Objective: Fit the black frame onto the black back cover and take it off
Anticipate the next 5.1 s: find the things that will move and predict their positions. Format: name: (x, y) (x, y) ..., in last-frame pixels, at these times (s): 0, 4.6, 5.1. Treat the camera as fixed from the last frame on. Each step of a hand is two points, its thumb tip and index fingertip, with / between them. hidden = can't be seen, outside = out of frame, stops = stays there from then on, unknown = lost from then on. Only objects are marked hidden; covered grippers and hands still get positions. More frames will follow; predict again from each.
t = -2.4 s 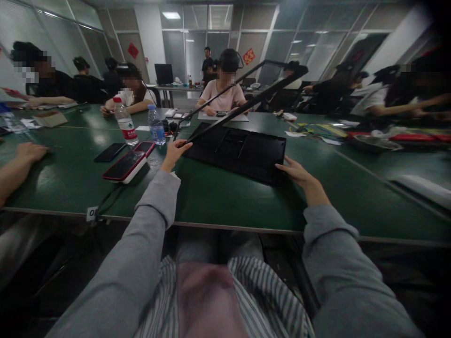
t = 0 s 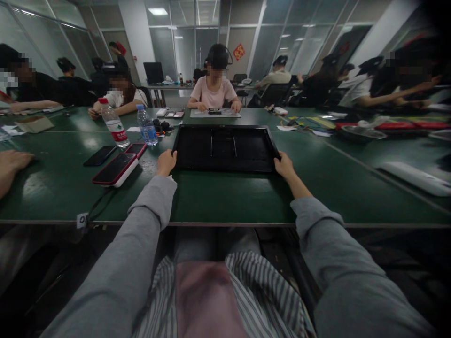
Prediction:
black rectangular monitor frame: (225, 148) (217, 136) (215, 148)
black monitor back cover: (225, 150) (339, 153) (339, 153)
left hand: (175, 152)/(174, 154) (167, 142)/(168, 148) (173, 154)/(172, 153)
right hand: (270, 157)/(273, 150) (265, 152)/(271, 150) (268, 158)/(265, 156)

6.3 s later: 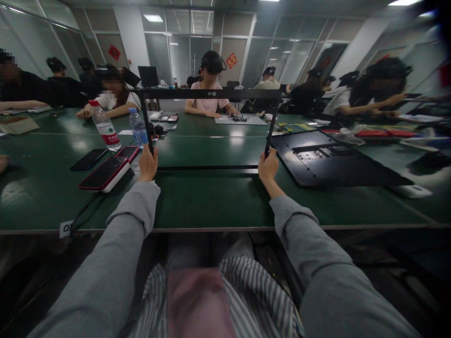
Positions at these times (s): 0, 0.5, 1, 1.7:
black rectangular monitor frame: (208, 132) (211, 132) (210, 132) (205, 153)
left hand: (157, 146)/(152, 146) (158, 146)/(151, 146) (160, 149)/(153, 145) (162, 161)/(159, 162)
right hand: (263, 151)/(266, 148) (263, 152)/(267, 150) (259, 157)/(265, 150) (256, 162)/(254, 158)

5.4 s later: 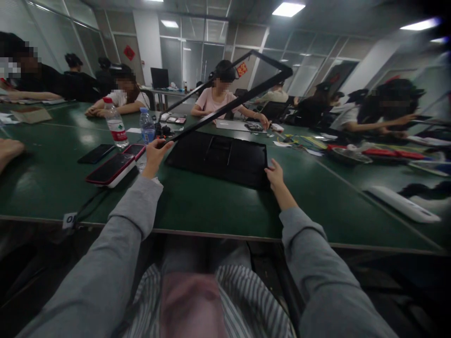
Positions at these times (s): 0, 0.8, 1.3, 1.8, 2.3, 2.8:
black rectangular monitor frame: hidden (224, 144) (224, 154) (221, 155) stops
right hand: (266, 166)/(269, 156) (269, 161)/(271, 157) (271, 169)/(271, 163) (268, 171)/(269, 166) (267, 171)/(270, 167) (270, 168)/(277, 162)

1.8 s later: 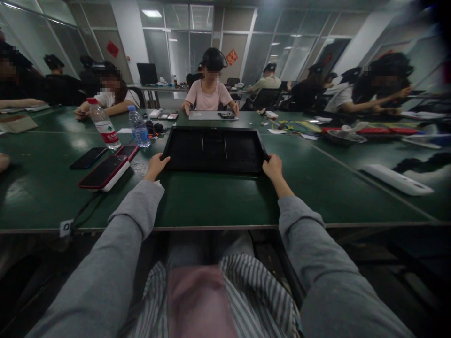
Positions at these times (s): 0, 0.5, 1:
left hand: (170, 157)/(168, 154) (165, 156)/(163, 154) (170, 152)/(164, 146)

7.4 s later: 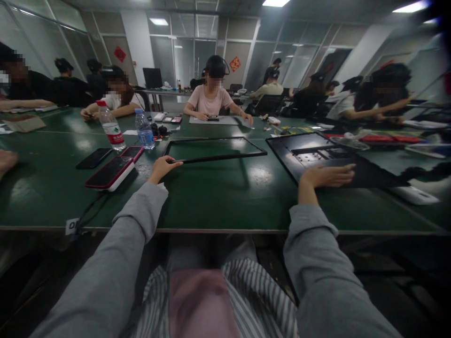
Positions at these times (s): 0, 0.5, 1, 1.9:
black rectangular monitor frame: (213, 148) (209, 117) (211, 119) (217, 137)
black monitor back cover: (321, 161) (287, 154) (257, 149) (213, 158)
left hand: (181, 163)/(174, 163) (175, 150)/(169, 155) (176, 150)/(168, 155) (182, 159)/(174, 156)

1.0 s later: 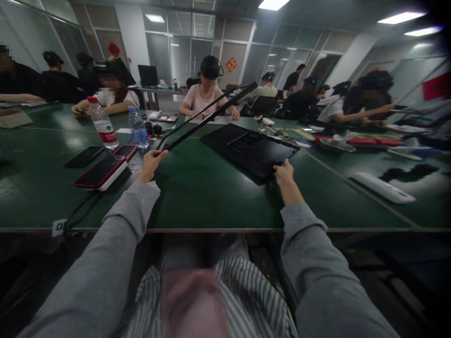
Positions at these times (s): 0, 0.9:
black rectangular monitor frame: (204, 118) (211, 136)
black monitor back cover: (250, 149) (206, 158)
left hand: (169, 149)/(162, 154) (176, 158)/(168, 156)
right hand: (268, 164)/(277, 150) (275, 144)/(269, 151)

